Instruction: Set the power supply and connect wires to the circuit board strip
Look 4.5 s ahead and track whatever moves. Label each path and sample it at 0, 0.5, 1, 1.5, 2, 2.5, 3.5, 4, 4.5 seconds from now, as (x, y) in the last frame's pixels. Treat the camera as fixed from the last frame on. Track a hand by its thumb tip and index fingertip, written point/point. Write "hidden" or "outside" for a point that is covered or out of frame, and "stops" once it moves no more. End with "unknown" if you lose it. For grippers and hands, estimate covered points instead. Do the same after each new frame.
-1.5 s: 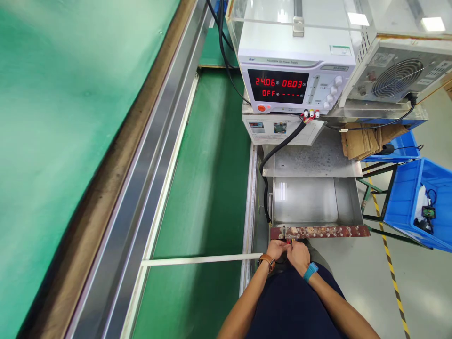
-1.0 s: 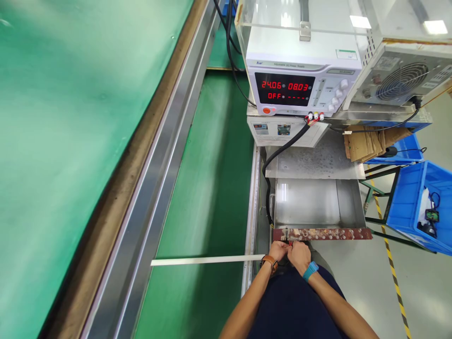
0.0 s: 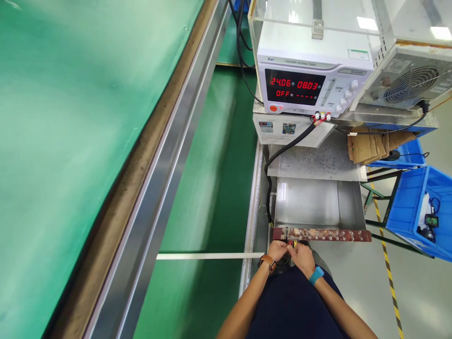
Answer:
white LED strip with black lead wires: (208, 256) (206, 256) (207, 256) (206, 256) (207, 256) (206, 256) (206, 256) (210, 256) (219, 256)
right hand: (291, 246)/(294, 254) (293, 246)/(293, 254) (294, 246)/(294, 243) (293, 247)/(293, 245) (295, 249)/(292, 246) (295, 249)/(291, 244) stops

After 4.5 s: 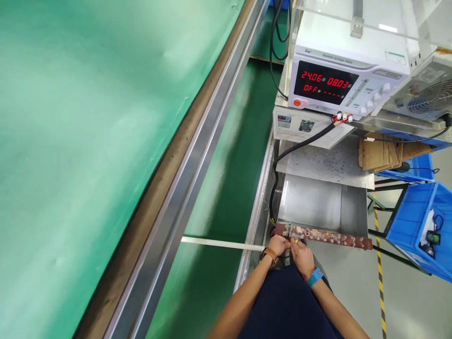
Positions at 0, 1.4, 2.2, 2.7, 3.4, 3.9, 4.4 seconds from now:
white LED strip with black lead wires: (220, 244) (202, 242) (202, 245) (203, 245) (202, 246) (203, 244) (209, 243)
right hand: (293, 247)/(290, 240) (294, 250)/(295, 254) (296, 245)/(293, 240) stops

